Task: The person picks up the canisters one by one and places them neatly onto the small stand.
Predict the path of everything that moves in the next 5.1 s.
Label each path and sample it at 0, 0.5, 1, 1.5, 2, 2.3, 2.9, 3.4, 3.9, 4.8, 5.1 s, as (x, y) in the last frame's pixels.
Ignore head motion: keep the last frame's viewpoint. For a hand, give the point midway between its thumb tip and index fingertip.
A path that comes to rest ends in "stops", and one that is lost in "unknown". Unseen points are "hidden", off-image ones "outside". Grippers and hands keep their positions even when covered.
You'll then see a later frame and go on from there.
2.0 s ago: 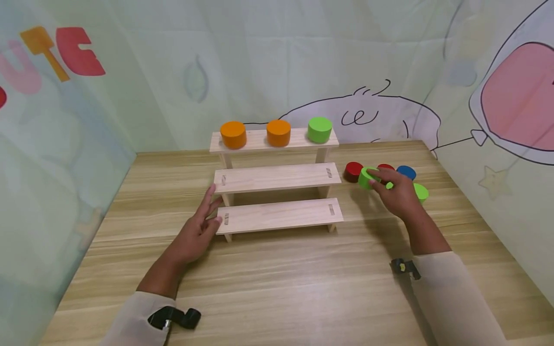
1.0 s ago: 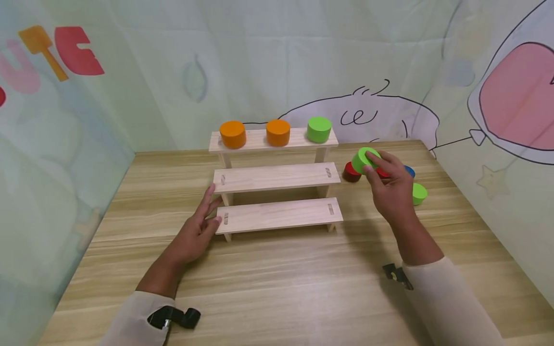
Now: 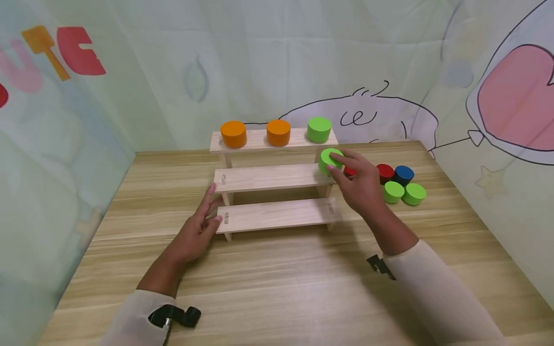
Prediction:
right hand: (318, 160) (311, 164) (310, 166) (312, 168) (325, 168) (334, 169) (354, 171) (364, 179) (371, 185) (376, 191) (377, 191)

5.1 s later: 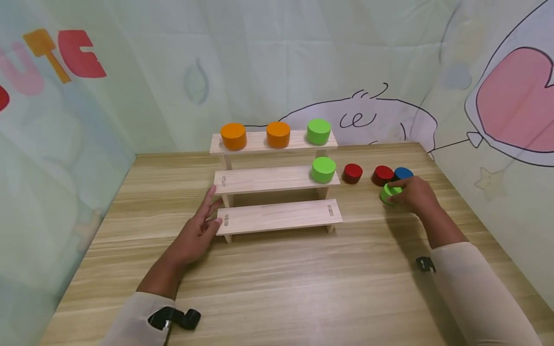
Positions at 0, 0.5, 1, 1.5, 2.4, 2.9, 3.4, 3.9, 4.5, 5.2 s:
green round canister: (390, 194) (389, 194) (386, 190) (378, 182) (357, 161) (338, 160) (317, 158) (299, 160) (291, 165) (282, 172)
right hand: (377, 193) (376, 191) (371, 187) (363, 179) (345, 160) (327, 159) (305, 157) (287, 159) (278, 162) (268, 170)

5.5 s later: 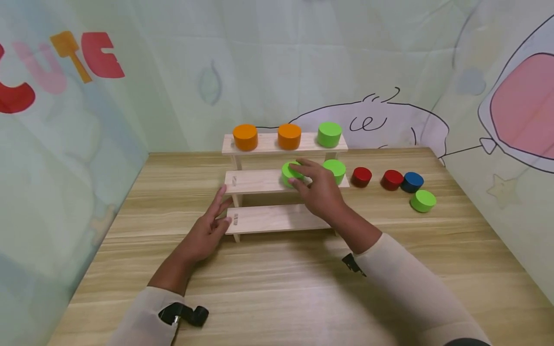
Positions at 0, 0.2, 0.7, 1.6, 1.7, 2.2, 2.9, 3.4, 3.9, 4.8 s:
right hand: (278, 173) (278, 173) (281, 170) (350, 156) (355, 158) (380, 165) (401, 174) (409, 180) (412, 189) (410, 196)

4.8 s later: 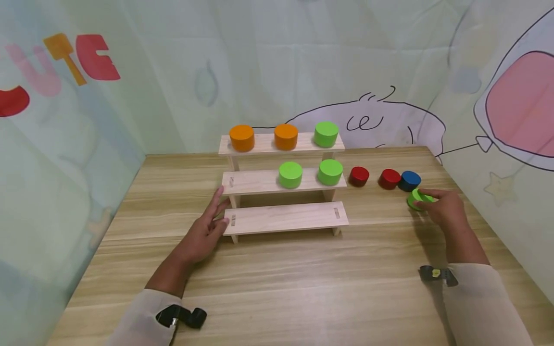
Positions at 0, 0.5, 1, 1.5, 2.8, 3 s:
green round canister: (419, 200) (420, 197) (425, 186) (426, 172) (340, 149) (325, 147)
right hand: (408, 195) (409, 192) (415, 179) (415, 166) (329, 145) (312, 143)

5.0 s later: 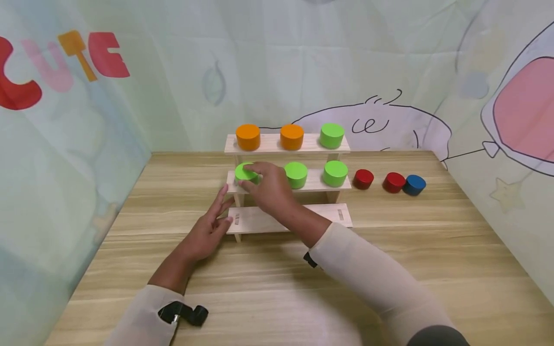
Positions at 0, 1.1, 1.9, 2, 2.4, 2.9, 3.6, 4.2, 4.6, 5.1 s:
right hand: (232, 175) (251, 168) (299, 132) (308, 127) (345, 102) (363, 111) (351, 151) (348, 174) stops

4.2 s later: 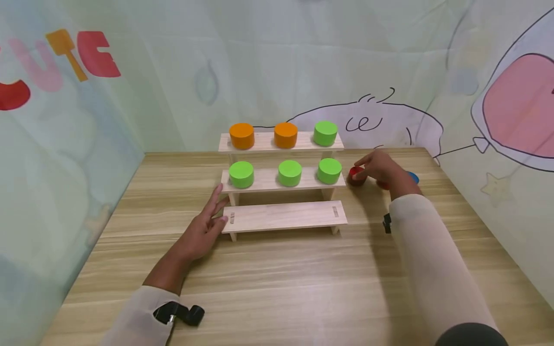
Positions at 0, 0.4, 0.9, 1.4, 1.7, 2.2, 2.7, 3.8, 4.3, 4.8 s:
red round canister: (357, 176) (357, 176) (357, 174) (361, 154) (368, 141) (372, 121) (343, 114) (246, 197) (242, 209) (242, 212)
right hand: (342, 172) (341, 174) (342, 172) (346, 150) (355, 134) (363, 113) (334, 110) (234, 194) (228, 207) (227, 212)

